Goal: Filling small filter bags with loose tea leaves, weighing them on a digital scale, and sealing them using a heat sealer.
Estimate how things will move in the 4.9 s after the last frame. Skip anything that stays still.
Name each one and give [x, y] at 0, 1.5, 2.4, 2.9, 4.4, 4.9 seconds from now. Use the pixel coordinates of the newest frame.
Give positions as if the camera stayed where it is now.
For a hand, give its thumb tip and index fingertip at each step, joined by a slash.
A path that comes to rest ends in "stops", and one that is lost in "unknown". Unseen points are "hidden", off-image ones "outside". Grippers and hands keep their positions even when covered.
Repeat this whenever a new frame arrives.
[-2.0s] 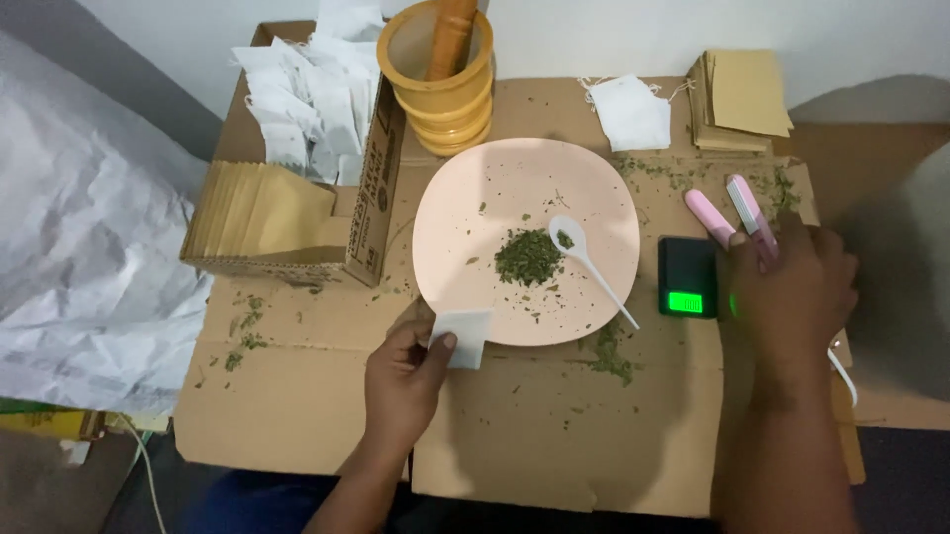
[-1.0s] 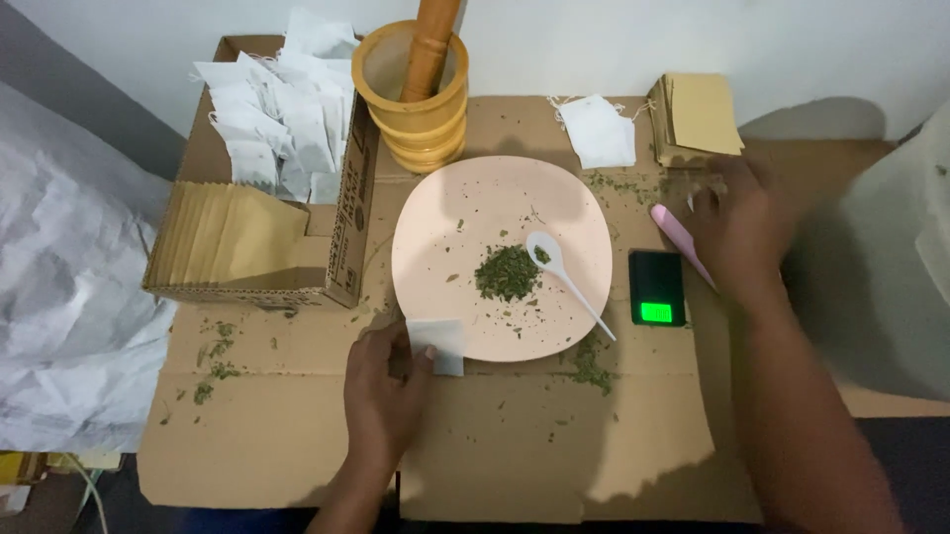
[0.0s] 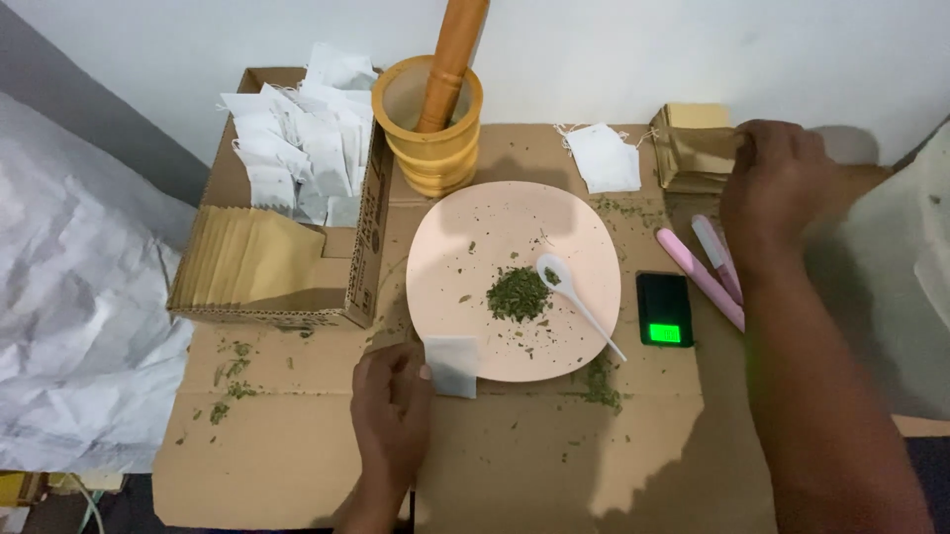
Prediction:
brown kraft paper envelope: [705, 144] [492, 240] [488, 246] [487, 247] [478, 255] [490, 245]
left hand: [422, 370]/[419, 352] [490, 253]/[483, 213] [490, 252]/[482, 222] [489, 252]/[486, 223] [474, 237]/[476, 221] [489, 247]/[486, 232]
right hand: [760, 145]/[746, 128] [513, 245]/[523, 222] [512, 248]/[521, 228] [509, 250]/[514, 253] [497, 256]/[495, 242] [513, 241]/[515, 249]

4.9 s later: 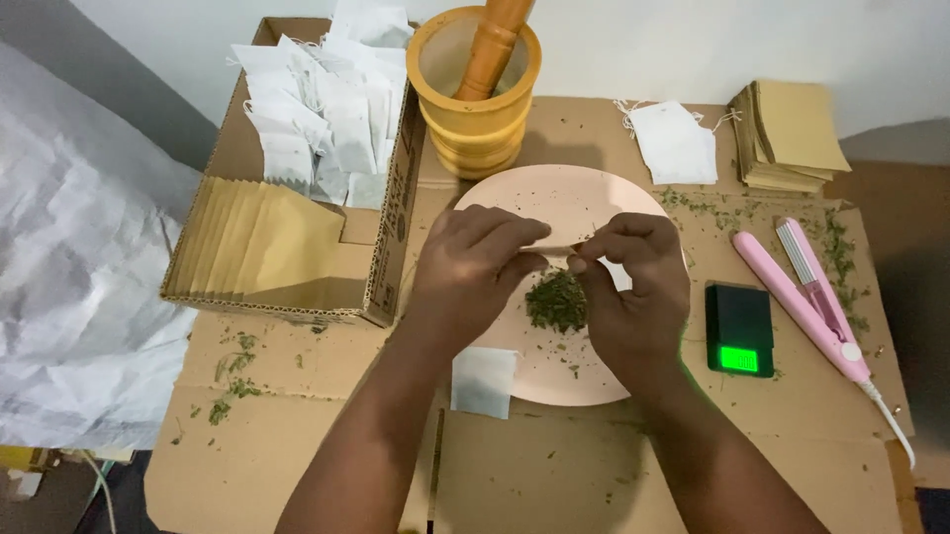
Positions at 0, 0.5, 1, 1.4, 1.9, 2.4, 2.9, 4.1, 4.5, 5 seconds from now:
brown kraft paper envelope: [549, 249] [551, 248] [549, 246] [543, 243] [553, 248] [554, 248] [551, 268] [545, 293] [525, 279] [489, 226]
left hand: [546, 251]/[546, 233] [529, 248]/[540, 234] [515, 238]/[531, 232] [489, 224]/[514, 219] [504, 229]/[533, 206] [493, 226]/[532, 202] [510, 257]/[556, 207] [522, 315]/[562, 243] [509, 297]/[548, 229] [478, 257]/[493, 176]
right hand: [579, 245]/[583, 257] [579, 249]/[578, 264] [574, 254]/[582, 258] [579, 259]/[571, 265] [563, 266]/[566, 280] [550, 278]/[556, 254] [551, 279]/[543, 272] [551, 287]/[551, 307] [557, 284]/[554, 308] [544, 305]/[525, 288]

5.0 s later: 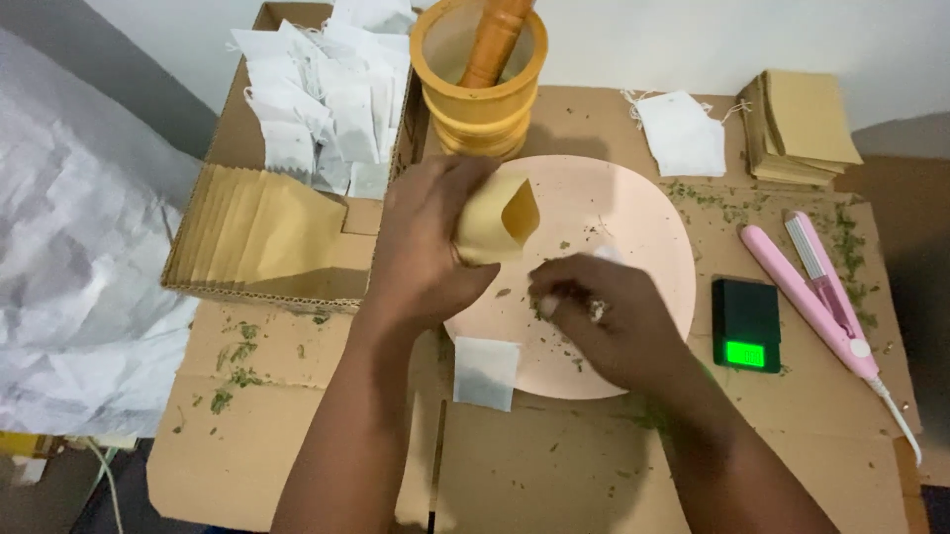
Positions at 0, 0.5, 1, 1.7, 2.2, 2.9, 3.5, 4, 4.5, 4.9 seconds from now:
white filled tea filter bag: [485, 372] [482, 374] [594, 257] [619, 225] [616, 224] [599, 232] [591, 241] [590, 244] [588, 263] hidden
brown kraft paper envelope: [494, 218] [500, 223] [496, 212] [533, 231] [535, 234] [536, 234] [541, 241] [544, 244] [551, 254] [553, 258]
left hand: [483, 250]/[499, 167] [490, 253]/[501, 172] [480, 237]/[486, 161] [514, 244]/[528, 172] [515, 241]/[531, 175] [512, 239]/[531, 176] [518, 248]/[540, 184] [515, 267]/[541, 187] [519, 273]/[551, 195] [521, 289]/[558, 207]
right hand: [549, 299]/[530, 281] [495, 361]/[483, 335] [633, 243]/[635, 228] [650, 218]/[651, 215] [650, 223]/[651, 216] [622, 238]/[620, 236] [599, 247]/[592, 258] [609, 245]/[601, 252] [585, 258]/[591, 265] [592, 254]/[587, 242]

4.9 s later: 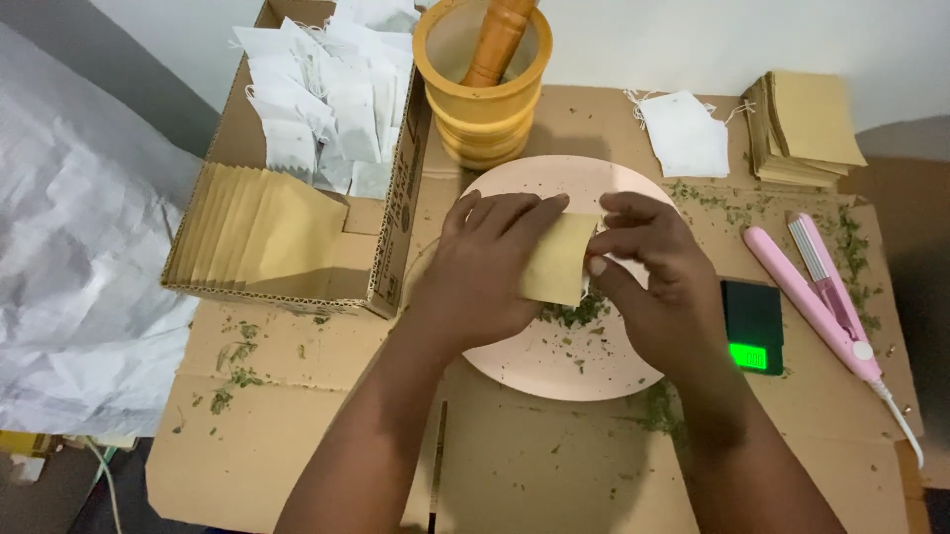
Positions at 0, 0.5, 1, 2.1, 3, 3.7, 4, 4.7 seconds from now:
brown kraft paper envelope: [557, 258] [561, 291] [562, 290] [530, 260] [491, 234] [522, 251] stops
left hand: [524, 289]/[562, 207] [533, 320]/[587, 243] [531, 310]/[579, 230] [524, 240]/[512, 159] [450, 200]/[457, 154] [448, 188]/[504, 162] [442, 191]/[506, 167] [438, 194]/[509, 162]
right hand: [597, 255]/[591, 242] [610, 290]/[619, 315] [617, 278]/[635, 319] [575, 265]/[575, 228] [559, 274]/[542, 273] [567, 286]/[558, 302] [567, 292]/[557, 301] [535, 302]/[547, 293]

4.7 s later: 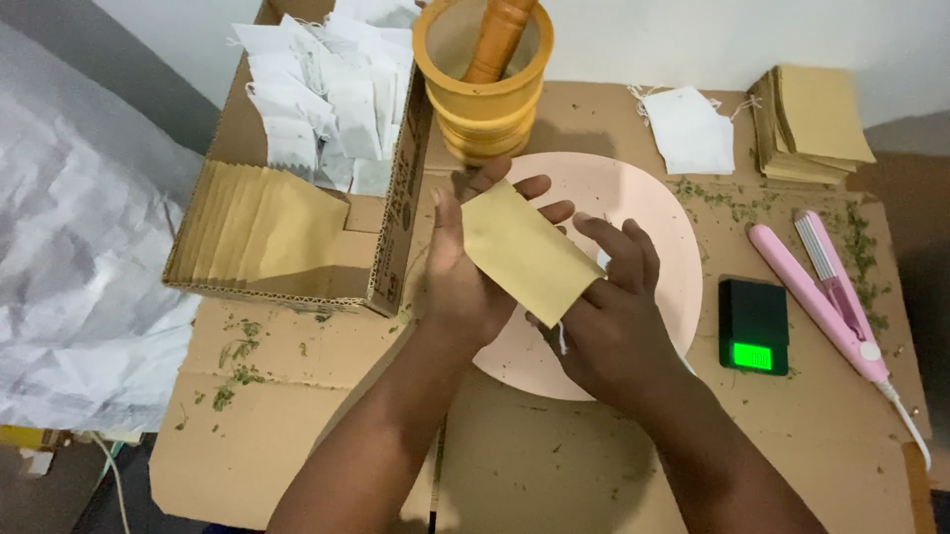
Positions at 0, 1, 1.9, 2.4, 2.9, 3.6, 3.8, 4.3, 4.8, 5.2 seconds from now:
right hand: [535, 300]/[547, 292] [575, 301]/[560, 304] [537, 308]/[534, 272] [541, 300]/[544, 287] [578, 313]/[544, 289] [554, 295]/[548, 289] [558, 293]/[542, 276] [529, 296]/[536, 266] [537, 299]/[542, 286] [540, 298]/[536, 274]

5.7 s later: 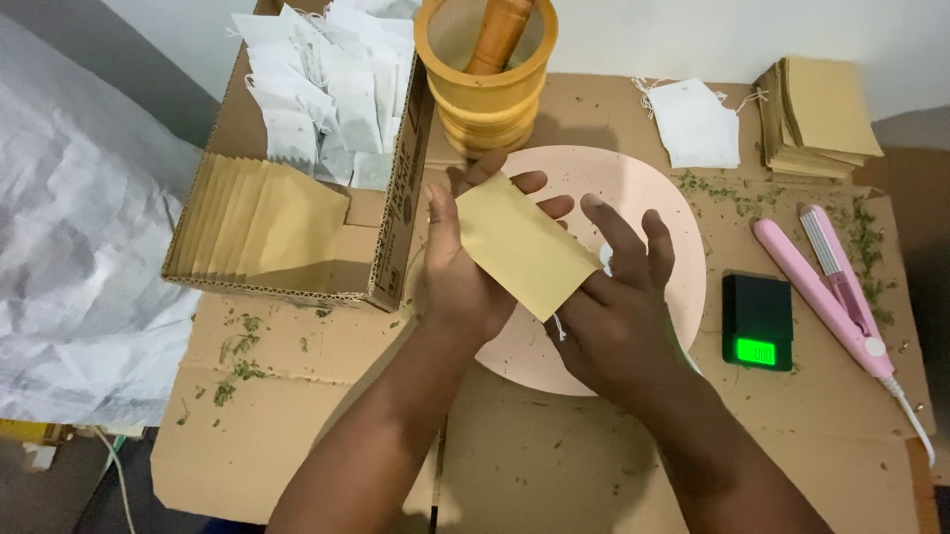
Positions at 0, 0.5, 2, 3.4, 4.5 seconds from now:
brown kraft paper envelope: [524, 246] [523, 249] [525, 248] [568, 219] [585, 273]
left hand: [429, 186]/[500, 153] [429, 186]/[504, 155] [421, 191]/[504, 160] [508, 207]/[499, 144] [581, 264]/[576, 262]
right hand: [556, 283]/[551, 288] [555, 281]/[553, 289] [596, 275]/[604, 259] [642, 249]/[644, 207] [631, 240]/[655, 199]

